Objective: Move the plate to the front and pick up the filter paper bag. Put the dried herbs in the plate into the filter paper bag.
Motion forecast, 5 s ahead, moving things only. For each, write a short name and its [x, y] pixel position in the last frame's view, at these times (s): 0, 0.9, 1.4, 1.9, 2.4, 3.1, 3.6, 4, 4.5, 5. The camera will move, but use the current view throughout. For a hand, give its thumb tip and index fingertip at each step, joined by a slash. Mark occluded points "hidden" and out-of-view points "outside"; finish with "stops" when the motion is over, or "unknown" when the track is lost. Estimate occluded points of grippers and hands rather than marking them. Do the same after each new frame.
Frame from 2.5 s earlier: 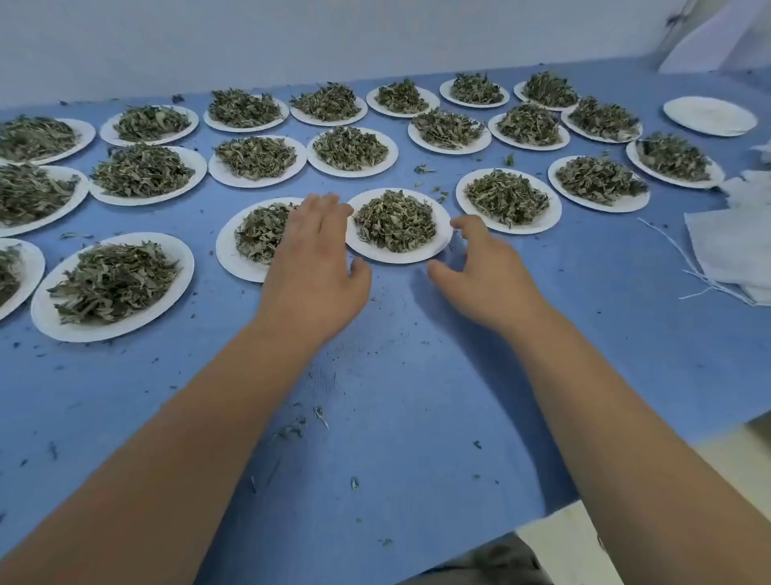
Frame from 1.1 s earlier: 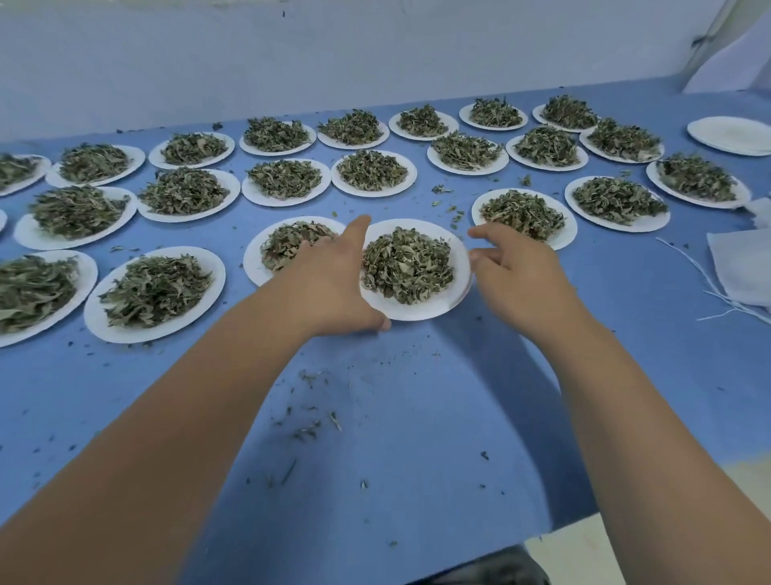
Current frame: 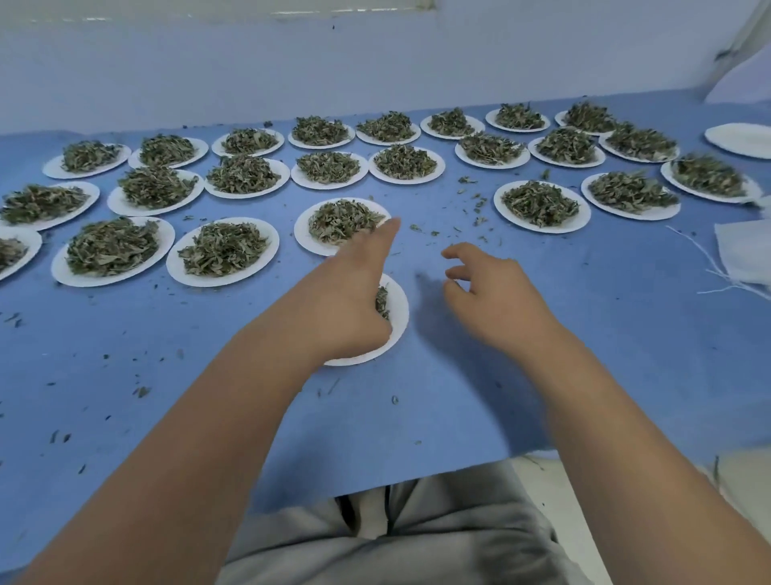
white paper plate: [376, 323] [347, 316] stops
white filter paper bag: [746, 250] [746, 250] [677, 242] [519, 258] [302, 259] [260, 239] [269, 224] [266, 233] [262, 236] [270, 250]
pile of dried herbs: [381, 304] [343, 308] stops
left hand: [374, 317]/[399, 216] [645, 290]/[650, 276] [605, 278]/[622, 238] [531, 242]/[523, 163] [301, 226]/[294, 179] [273, 214]/[283, 229] [265, 234]/[255, 221] [278, 252]/[268, 204] [278, 256]/[260, 194] [263, 260]/[269, 235]
right hand: [450, 277]/[443, 250] [721, 257]/[720, 276] [706, 241]/[695, 231] [535, 180]/[542, 164] [323, 152]/[325, 135] [290, 214]/[283, 202] [299, 215]/[281, 214] [298, 241]/[275, 237] [262, 267]/[286, 268] [292, 256]/[285, 247]

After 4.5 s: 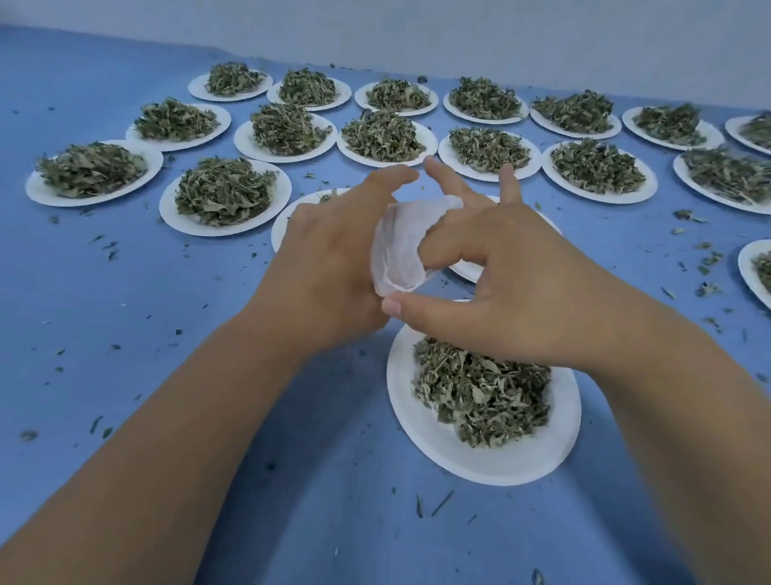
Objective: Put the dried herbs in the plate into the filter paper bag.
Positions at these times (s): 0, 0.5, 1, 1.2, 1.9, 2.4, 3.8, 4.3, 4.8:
white filter paper bag: [404, 244] [400, 259] [418, 282] [418, 278] [430, 304] [451, 326] [454, 308] [470, 290] [459, 280]
pile of dried herbs: [482, 388] [482, 388] [482, 375] [498, 307] [470, 309] [480, 324] [500, 329] [491, 409] [491, 409]
left hand: [413, 275]/[416, 179] [388, 270]/[406, 237] [414, 297]/[412, 266] [404, 293]/[432, 241] [429, 322]/[450, 262] [438, 335]/[487, 259] [468, 340]/[513, 216] [497, 316]/[499, 268] [449, 287]/[461, 273]
right hand: [398, 303]/[427, 309] [445, 297]/[433, 273] [495, 369]/[466, 331] [504, 325]/[495, 271] [481, 306]/[481, 284] [484, 320]/[476, 288] [469, 306]/[482, 276] [484, 297]/[497, 274] [501, 301]/[471, 267]

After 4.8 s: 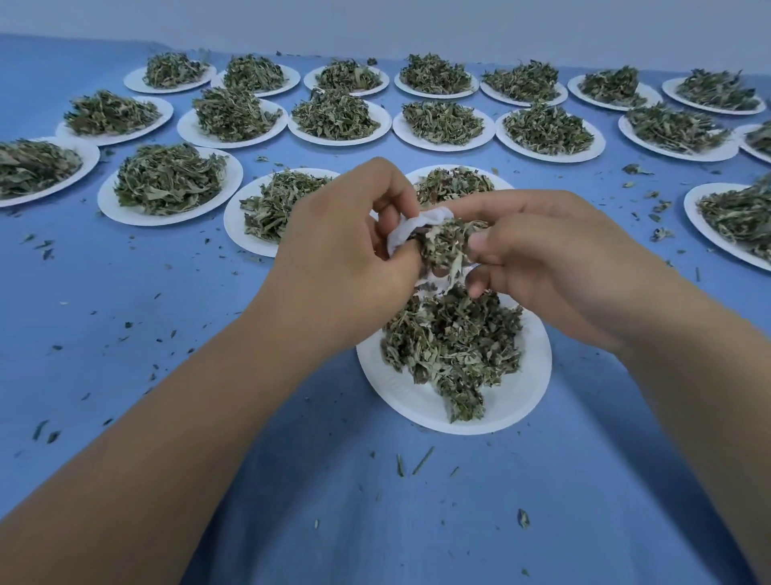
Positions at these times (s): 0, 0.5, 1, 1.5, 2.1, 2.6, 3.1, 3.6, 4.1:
white filter paper bag: [417, 232] [432, 221] [431, 229] [458, 241] [447, 256] [424, 258] [410, 232] [399, 235] [375, 215]
left hand: [408, 243]/[418, 225] [422, 230]/[441, 207] [419, 225]/[423, 215] [457, 246]/[471, 222] [427, 242]/[457, 212] [443, 264]/[473, 177] [416, 270]/[416, 185] [405, 260]/[398, 239] [354, 240]/[364, 211]
right hand: [461, 249]/[430, 222] [436, 244]/[459, 236] [454, 245]/[440, 215] [459, 254]/[473, 235] [437, 240]/[455, 234] [457, 242]/[451, 234] [456, 202]/[481, 189] [419, 226]/[451, 285] [411, 420]/[390, 286]

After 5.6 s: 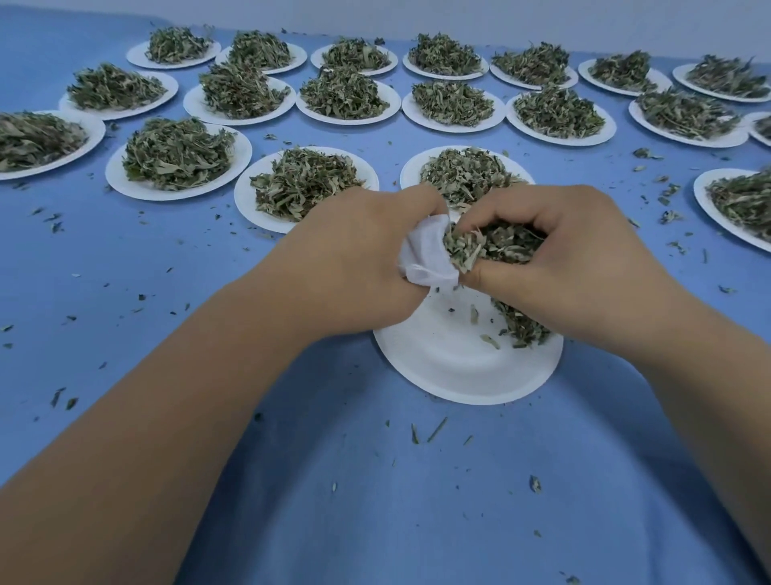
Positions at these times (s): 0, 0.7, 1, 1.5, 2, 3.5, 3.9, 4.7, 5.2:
white filter paper bag: [428, 253] [439, 279] [441, 273] [429, 263] [434, 259] [443, 281] [446, 274] [448, 211] [465, 212]
pile of dried herbs: [492, 245] [486, 249] [490, 246] [487, 240] [493, 244] [481, 266] [467, 283] [476, 238] [482, 247]
left hand: [433, 269]/[445, 227] [448, 278]/[467, 245] [437, 283]/[474, 165] [437, 285]/[393, 264] [438, 270]/[427, 232] [441, 289]/[455, 221] [416, 290]/[495, 169] [425, 232]/[483, 157] [463, 231]/[445, 209]
right hand: [461, 266]/[455, 245] [461, 270]/[453, 249] [469, 264]/[455, 237] [487, 249]/[479, 221] [462, 253]/[467, 250] [467, 270]/[463, 246] [468, 292]/[466, 231] [480, 259]/[470, 201] [474, 259]/[472, 227]

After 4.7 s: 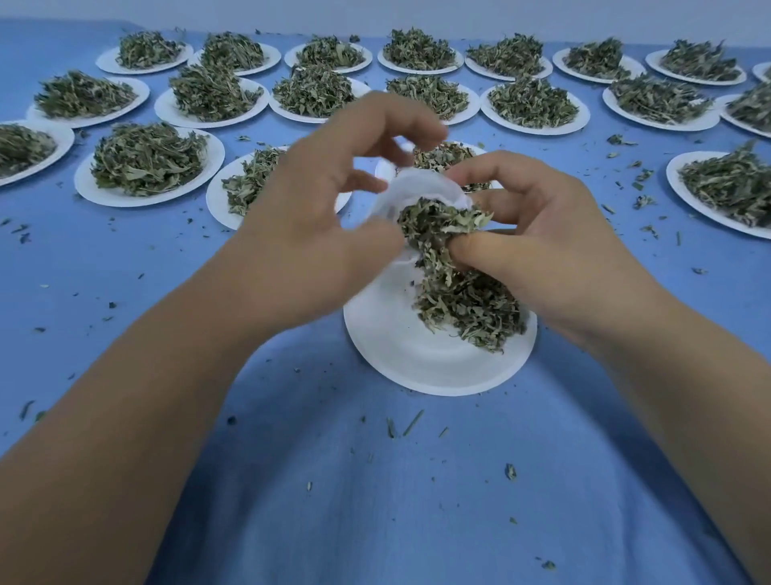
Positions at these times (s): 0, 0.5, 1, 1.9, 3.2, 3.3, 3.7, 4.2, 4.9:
white filter paper bag: [412, 203] [429, 203] [430, 201] [425, 216] [430, 229] [432, 233] [394, 221] [403, 220] [373, 192]
pile of dried herbs: [441, 229] [448, 238] [438, 231] [464, 306] stops
left hand: [386, 224]/[441, 146] [428, 222]/[409, 201] [435, 237]/[415, 194] [410, 235]/[402, 228] [437, 241]/[398, 244] [442, 246]/[404, 247] [404, 201]/[367, 210] [417, 186]/[402, 193] [391, 236]/[379, 181]
right hand: [448, 250]/[435, 192] [443, 250]/[439, 218] [443, 240]/[443, 212] [432, 234]/[430, 218] [424, 245]/[439, 228] [431, 244]/[440, 228] [412, 229]/[412, 206] [407, 212]/[414, 198] [438, 140]/[434, 182]

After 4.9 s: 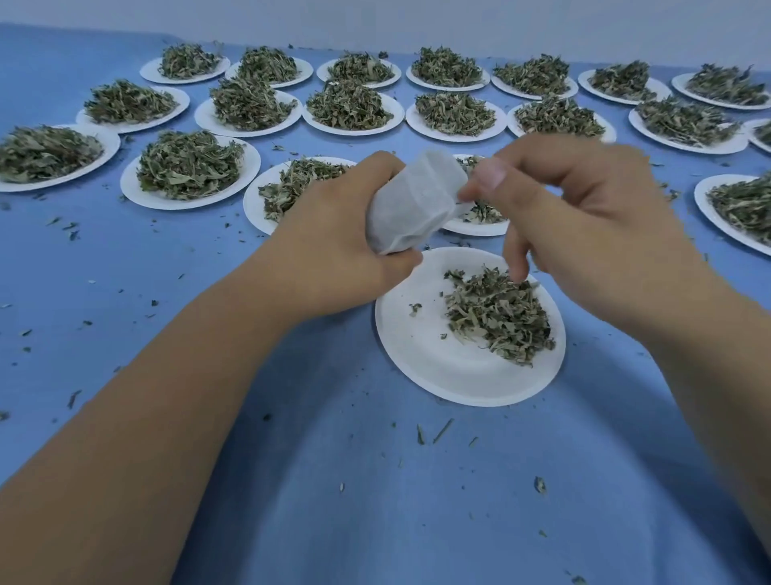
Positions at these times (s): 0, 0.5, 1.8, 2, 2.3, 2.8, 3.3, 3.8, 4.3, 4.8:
white filter paper bag: [413, 205] [417, 225] [430, 243] [434, 236] [433, 234] [437, 266] [441, 272] [431, 260] [439, 265] [425, 251]
pile of dried herbs: [499, 314] [499, 314] [525, 321] [532, 246] [472, 231] [485, 289] [483, 317] [476, 321] stops
left hand: [426, 247]/[417, 194] [427, 254]/[427, 229] [416, 265]/[430, 236] [422, 259]/[432, 227] [421, 256]/[431, 216] [410, 275]/[422, 239] [429, 286]/[435, 246] [426, 282]/[426, 245] [441, 281]/[429, 258] [430, 271]/[428, 237]
right hand: [483, 159]/[475, 198] [453, 200]/[448, 271] [455, 301]/[515, 345] [516, 142]/[544, 224] [471, 174]/[461, 195] [460, 260]/[463, 218] [458, 268]/[484, 245] [462, 292]/[436, 257] [456, 265]/[454, 252] [476, 280]/[434, 257]

